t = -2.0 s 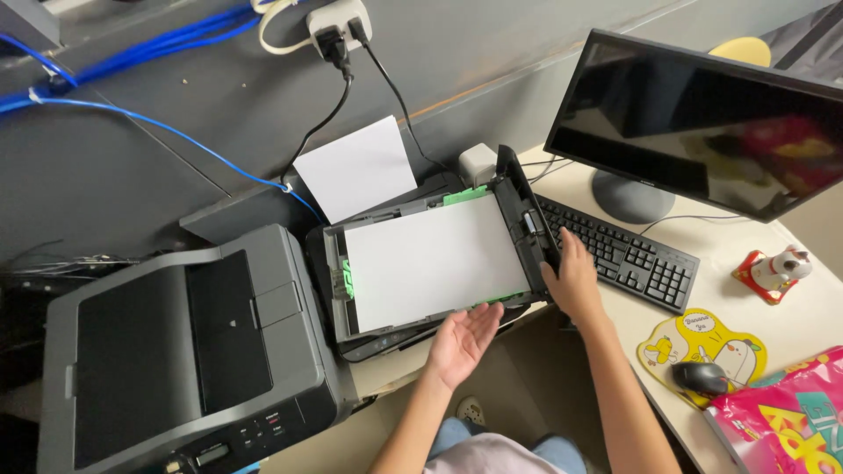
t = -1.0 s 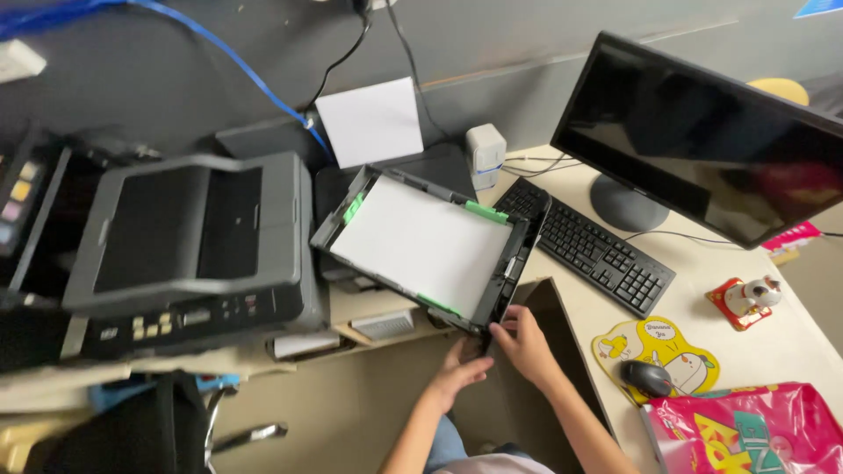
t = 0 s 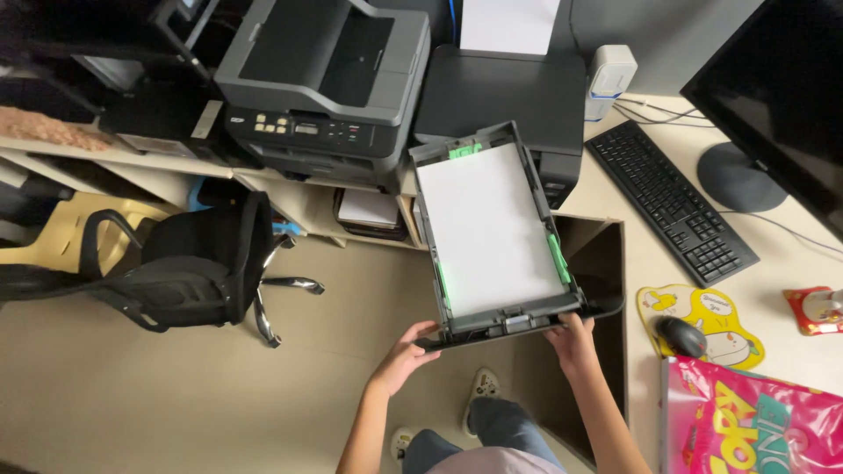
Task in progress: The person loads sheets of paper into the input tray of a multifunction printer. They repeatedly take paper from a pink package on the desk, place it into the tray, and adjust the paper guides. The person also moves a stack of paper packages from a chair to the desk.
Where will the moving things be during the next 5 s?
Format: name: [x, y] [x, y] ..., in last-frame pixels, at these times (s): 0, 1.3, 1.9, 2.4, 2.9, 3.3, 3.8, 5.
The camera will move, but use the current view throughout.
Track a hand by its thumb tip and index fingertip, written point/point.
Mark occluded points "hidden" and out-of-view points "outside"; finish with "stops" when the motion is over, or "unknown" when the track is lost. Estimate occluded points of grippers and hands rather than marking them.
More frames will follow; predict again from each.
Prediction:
printer paper tray with white sheets: [494, 234] [352, 294] [345, 253] [348, 243] [369, 223] [382, 215] [388, 202] [372, 184]
left hand: [419, 349]/[434, 324] [311, 371]/[309, 369] [294, 323]/[291, 318] [290, 310]/[290, 306] [320, 281]/[319, 283] [332, 273]/[333, 273] [345, 236]/[344, 240] [313, 177]/[350, 193]
right hand: [564, 314]/[576, 303] [419, 363]/[414, 362] [389, 336]/[383, 334] [383, 332]/[377, 329] [403, 299]/[398, 297] [418, 287]/[413, 286] [428, 251]/[422, 253] [426, 196]/[424, 194]

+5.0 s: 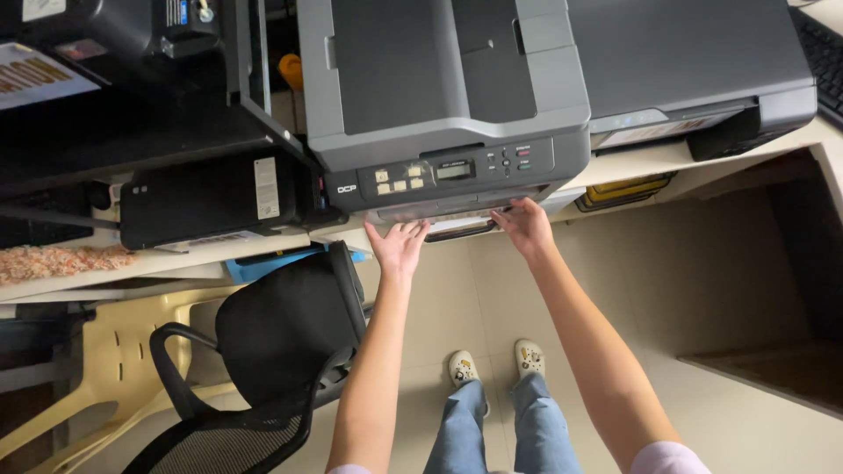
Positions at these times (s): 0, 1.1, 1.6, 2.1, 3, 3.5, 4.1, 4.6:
left hand: [364, 221]/[407, 220] [559, 314]/[576, 314] [703, 360]/[710, 369] outside outside outside outside outside
right hand: [517, 204]/[512, 202] [659, 362]/[650, 337] [776, 469]/[773, 444] outside outside outside outside outside

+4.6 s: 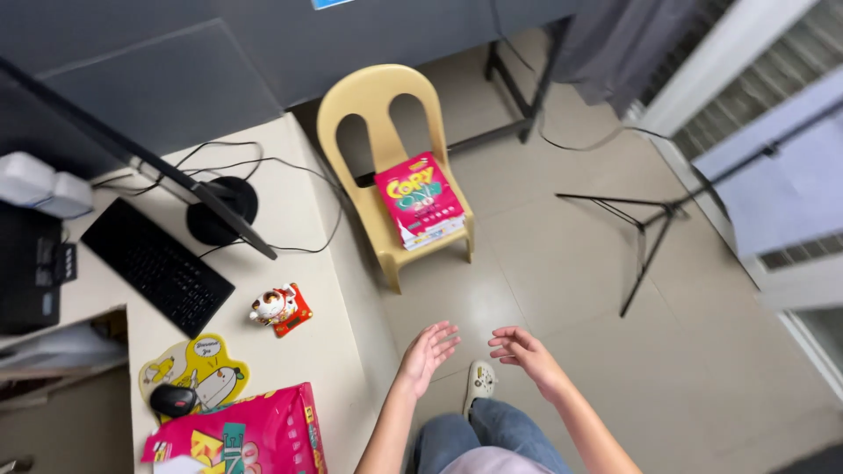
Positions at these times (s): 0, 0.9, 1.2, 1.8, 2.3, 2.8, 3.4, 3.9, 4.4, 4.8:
pink paper package marked SHORT: [419, 195] [427, 185] [428, 201] [440, 210] [454, 225] [455, 221] [369, 354] [280, 405] [279, 403] [266, 434]
left hand: [433, 326]/[447, 323] [422, 233]/[425, 236] [416, 236]/[413, 242] [429, 242]/[422, 249] [438, 250]/[437, 263] [441, 252]/[441, 260] [386, 411]/[382, 416] [289, 464]/[297, 466] [294, 446]/[261, 464] [340, 338]/[318, 328]
right hand: [509, 338]/[496, 331] [463, 198]/[463, 199] [452, 199]/[462, 199] [461, 213]/[475, 215] [476, 221]/[482, 228] [493, 216]/[496, 219] [406, 325]/[403, 317] [301, 381]/[306, 372] [324, 367]/[318, 349] [356, 324]/[348, 304]

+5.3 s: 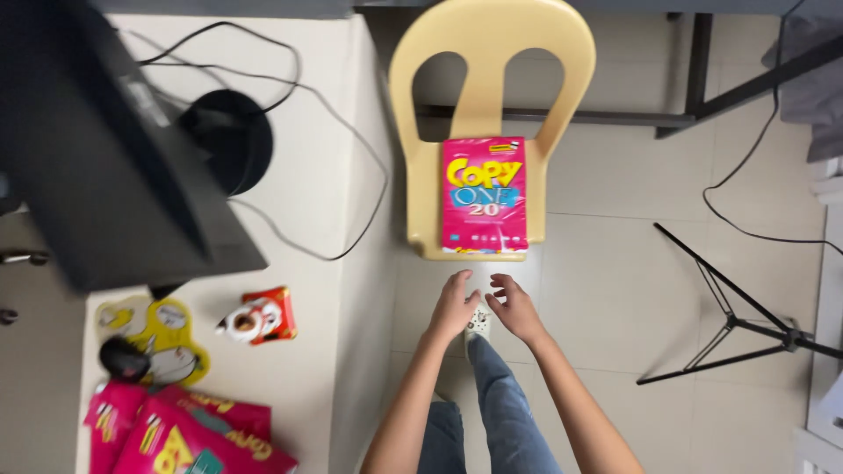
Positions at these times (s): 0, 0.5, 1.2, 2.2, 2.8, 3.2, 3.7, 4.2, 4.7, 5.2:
pink A4 paper package with blue label: [483, 195] [493, 205] [489, 216] [494, 352] outside outside outside outside outside outside
left hand: [479, 290]/[469, 271] [466, 254]/[448, 235] [461, 247]/[442, 250] [447, 381]/[433, 387] outside outside outside [99, 467]/[108, 450] outside outside
right hand: [487, 294]/[494, 274] [518, 253]/[531, 246] [505, 246]/[523, 252] [534, 372]/[536, 382] outside outside [251, 464]/[270, 457] outside outside outside

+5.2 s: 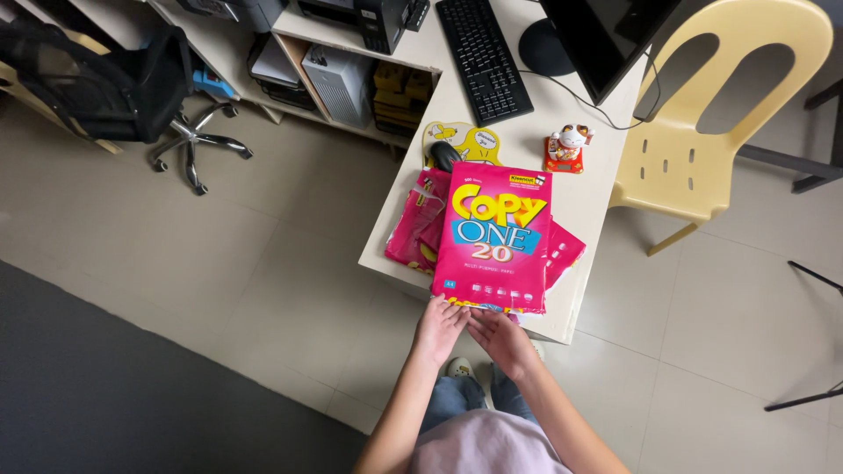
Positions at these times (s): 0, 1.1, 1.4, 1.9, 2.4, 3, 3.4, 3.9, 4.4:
left hand: [440, 295]/[456, 297] [334, 260]/[346, 251] [303, 218]/[316, 214] [249, 152]/[264, 151] [229, 44]/[245, 50] outside outside outside outside
right hand: [491, 314]/[481, 310] [374, 252]/[363, 240] [350, 201]/[341, 198] [281, 109]/[273, 107] [278, 34]/[279, 32] outside outside outside outside

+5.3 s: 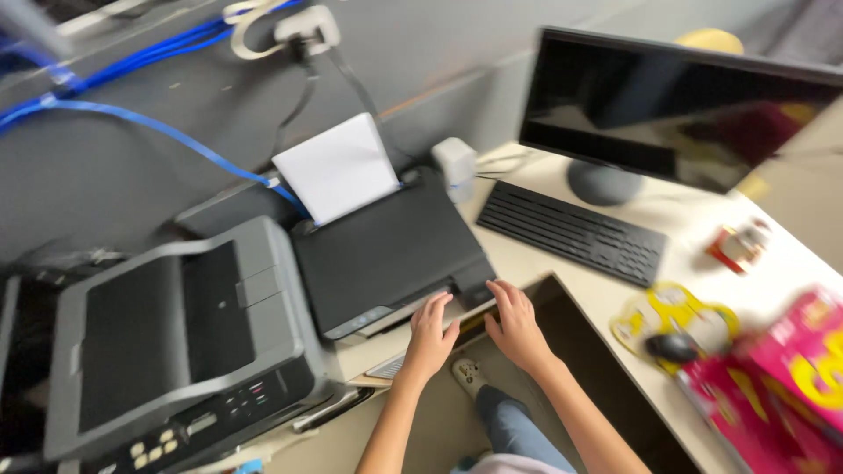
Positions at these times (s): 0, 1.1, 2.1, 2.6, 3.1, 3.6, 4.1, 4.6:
pink A4 paper package with blue label: [810, 362] [785, 367] [764, 365] [792, 382] [778, 376] [773, 362] stops
left hand: [456, 323]/[449, 297] [695, 427]/[686, 385] [709, 335]/[699, 316] [703, 434]/[711, 369] [678, 408]/[714, 367] [670, 374]/[687, 333] [667, 358]/[665, 378] [673, 360]/[672, 380]
right hand: [487, 320]/[490, 283] [797, 439]/[842, 437] [690, 400]/[673, 400] [783, 460]/[771, 459] [771, 460]/[793, 466] [730, 446]/[762, 448] [750, 447]/[729, 431] [758, 452]/[738, 438]

